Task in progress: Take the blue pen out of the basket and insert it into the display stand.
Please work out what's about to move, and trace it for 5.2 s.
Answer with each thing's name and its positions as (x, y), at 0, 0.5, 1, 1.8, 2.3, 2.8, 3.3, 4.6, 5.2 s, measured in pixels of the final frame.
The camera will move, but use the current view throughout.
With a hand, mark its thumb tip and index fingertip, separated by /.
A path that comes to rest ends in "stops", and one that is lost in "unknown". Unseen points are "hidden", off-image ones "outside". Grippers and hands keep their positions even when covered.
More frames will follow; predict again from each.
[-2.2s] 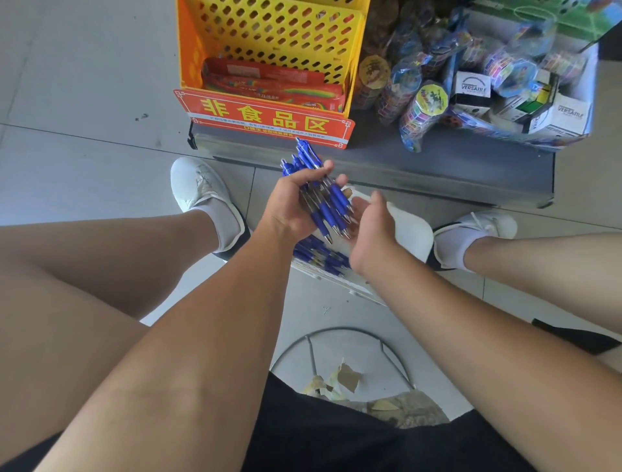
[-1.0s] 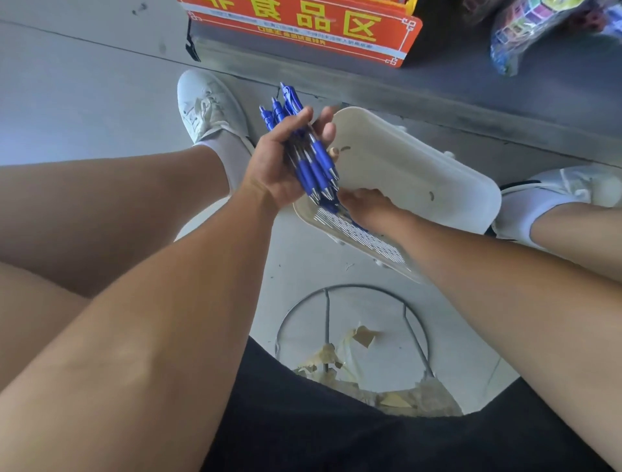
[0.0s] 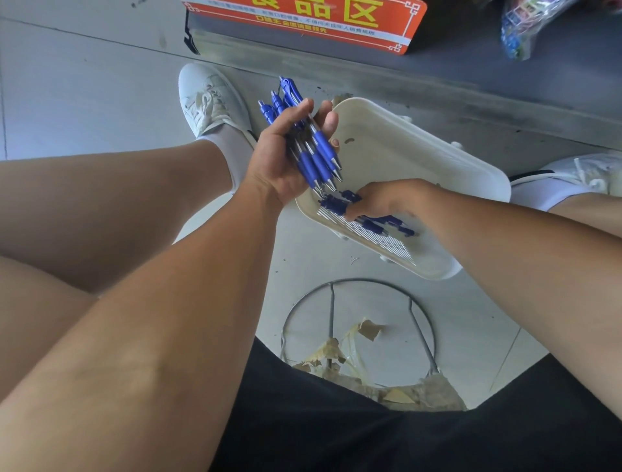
large bunch of blue pens: (304, 139) (303, 139) (304, 140) (306, 140) (321, 154) (335, 154) (343, 137) (360, 150) (358, 135)
small bunch of blue pens: (363, 211) (375, 210) (381, 189) (394, 198) (427, 212) (375, 305) (365, 338) (353, 80) (330, 177)
left hand: (315, 110)/(328, 115) (316, 111)/(331, 115) (315, 111)/(331, 114) (320, 113)/(331, 117) (332, 110)/(342, 126) (357, 100)/(381, 129) (365, 100)/(381, 116) (365, 76)/(411, 79) (304, 47)/(399, 57)
right hand: (346, 215)/(363, 221) (364, 222)/(366, 220) (370, 201)/(376, 197) (383, 209)/(383, 204) (396, 200)/(399, 193) (356, 199)/(351, 204) (356, 221)/(352, 218) (348, 71)/(360, 63) (339, 134)/(347, 124)

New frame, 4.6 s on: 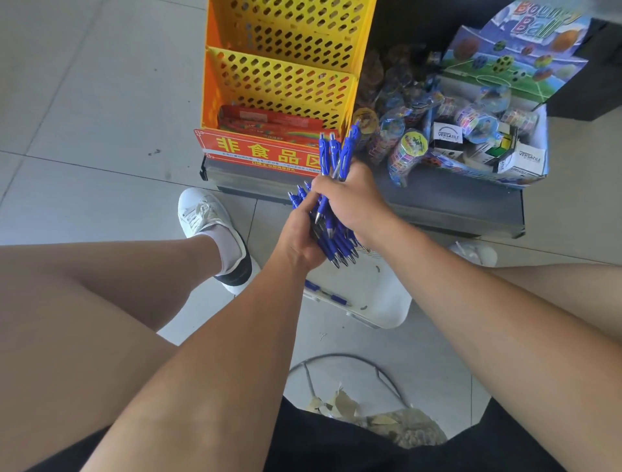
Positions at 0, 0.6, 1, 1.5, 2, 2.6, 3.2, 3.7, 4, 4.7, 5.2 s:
large bunch of blue pens: (325, 228) (323, 218) (320, 213) (292, 235) (289, 235) (291, 235) (303, 225) (310, 223) (311, 224) (336, 202) (424, 99)
small bunch of blue pens: (333, 173) (327, 209) hidden hidden hidden hidden hidden hidden hidden hidden hidden
blue click pen: (326, 293) (326, 293) (326, 293) (326, 293) hidden hidden (313, 204) hidden hidden hidden hidden
white plastic basket: (355, 280) (355, 280) (355, 280) (355, 280) (355, 280) (355, 280) (355, 280) (355, 280) (353, 268) (408, 242) (408, 242)
left hand: (324, 187)/(349, 190) (291, 173)/(341, 179) (319, 184)/(331, 188) (300, 212)/(306, 212) (292, 212)/(302, 211) (294, 214)/(304, 212) (298, 192)/(326, 205) (311, 195)/(326, 203) (312, 195)/(326, 207) (342, 160)/(355, 175) outside/(456, 44)
right hand: (318, 182)/(323, 179) (315, 213)/(318, 210) (353, 175)/(343, 174) (332, 276)/(336, 290) (315, 286)/(324, 292) (317, 280)/(323, 292) (325, 215)/(320, 203) (366, 230)/(358, 235) (380, 257)/(377, 249) (389, 199)/(380, 200) (526, 58)/(489, 57)

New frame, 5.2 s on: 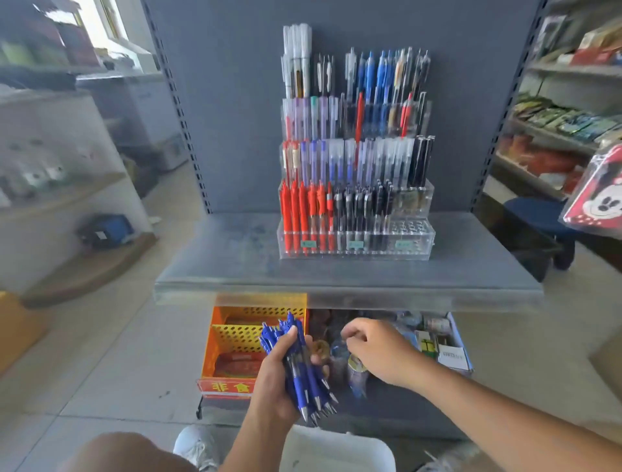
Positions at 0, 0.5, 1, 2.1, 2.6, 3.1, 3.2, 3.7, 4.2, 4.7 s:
large bunch of blue pens: (299, 370) (299, 258) (305, 253) (318, 259) stops
blue click pen: hidden hidden hidden (339, 241) (342, 223) (405, 155) (416, 150) (408, 176) (397, 192) (396, 200)
left hand: (300, 327)/(310, 341) (292, 222)/(306, 232) (299, 221)/(310, 227) (317, 225)/(338, 226) (322, 225)/(336, 224) (320, 223)/(326, 232) stops
right hand: (350, 337)/(338, 335) (340, 262)/(326, 267) (350, 238)/(336, 238) (317, 227)/(327, 248) (324, 222)/(336, 240) (406, 154)/(401, 145) (417, 151)/(414, 145) (407, 176)/(417, 157) (394, 194)/(400, 191) (397, 199)/(398, 168)

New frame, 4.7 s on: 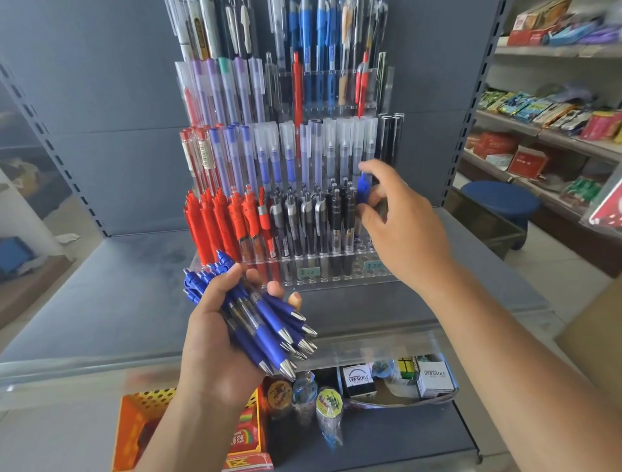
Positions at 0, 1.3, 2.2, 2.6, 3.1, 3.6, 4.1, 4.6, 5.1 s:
blue click pen: hidden hidden (358, 161) (379, 175) (362, 198) (353, 210) stops
blue click pen: hidden hidden hidden hidden hidden hidden (267, 309) (273, 258) (366, 181)
left hand: (248, 262)/(257, 274) (244, 264)/(260, 259) (243, 265)/(249, 269) (244, 265)/(250, 267) (242, 263)/(248, 268) (244, 264)/(256, 257) (239, 270)/(261, 266) (242, 269)/(261, 254) (244, 268)/(249, 263)
right hand: (361, 207)/(359, 164) (245, 271)/(253, 283) (357, 177)/(387, 76) (377, 187)/(401, 96) (360, 213)/(356, 161) (297, 231)/(276, 224) (240, 284)/(240, 281) (250, 256)/(246, 229) (358, 180)/(373, 96)

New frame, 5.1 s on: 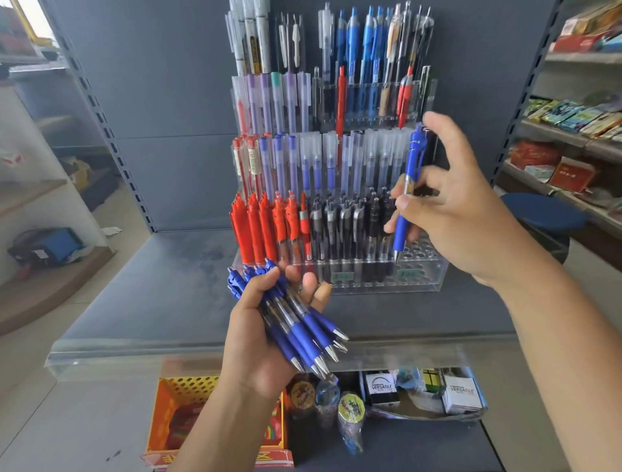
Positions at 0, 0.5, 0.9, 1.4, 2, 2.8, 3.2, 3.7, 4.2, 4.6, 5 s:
blue click pen: (408, 192) (421, 201) (420, 201) (401, 230) (401, 233) stops
blue click pen: hidden hidden hidden hidden hidden hidden (297, 289) (308, 256) (380, 204) (460, 165) (437, 188)
left hand: (286, 269)/(291, 264) (287, 268)/(290, 265) (284, 268)/(289, 267) (286, 269)/(292, 263) (286, 269)/(290, 264) (284, 270)/(304, 265) (284, 271)/(302, 263) (289, 269)/(301, 274) (290, 270)/(293, 266) stops
right hand: (400, 191)/(420, 111) (408, 205)/(430, 122) (405, 207)/(436, 127) (398, 227)/(393, 180) (402, 231)/(394, 187) (281, 275)/(277, 278) (285, 283)/(278, 257) (304, 252)/(287, 213) (374, 182)/(397, 105) (458, 147)/(511, 80) (433, 180)/(458, 119)

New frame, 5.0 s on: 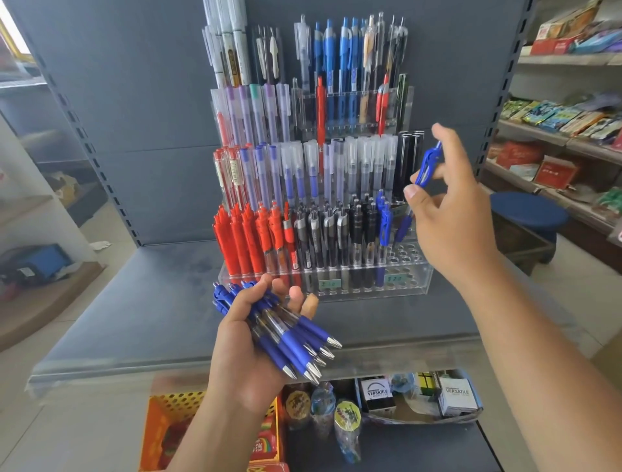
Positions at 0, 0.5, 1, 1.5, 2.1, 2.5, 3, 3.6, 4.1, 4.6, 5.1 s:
blue click pen: (416, 193) (404, 202) (399, 206) (393, 217) stops
blue click pen: hidden hidden hidden hidden hidden hidden hidden (315, 251) (414, 179) (428, 188) (403, 208)
left hand: (274, 279)/(278, 279) (273, 278)/(278, 281) (273, 279)/(279, 284) (273, 280)/(279, 283) (272, 281)/(277, 279) (273, 279)/(292, 272) (270, 280)/(285, 276) (274, 282)/(289, 269) (274, 281)/(289, 272) (275, 282)/(285, 272) (271, 282)/(282, 269)
right hand: (413, 185)/(432, 125) (398, 193)/(412, 140) (395, 199)/(402, 148) (409, 213)/(384, 180) (394, 200)/(370, 175) (285, 268)/(267, 270) (281, 299)/(259, 276) (303, 260)/(280, 187) (408, 174)/(440, 99) (424, 189)/(451, 122) (398, 211)/(407, 151)

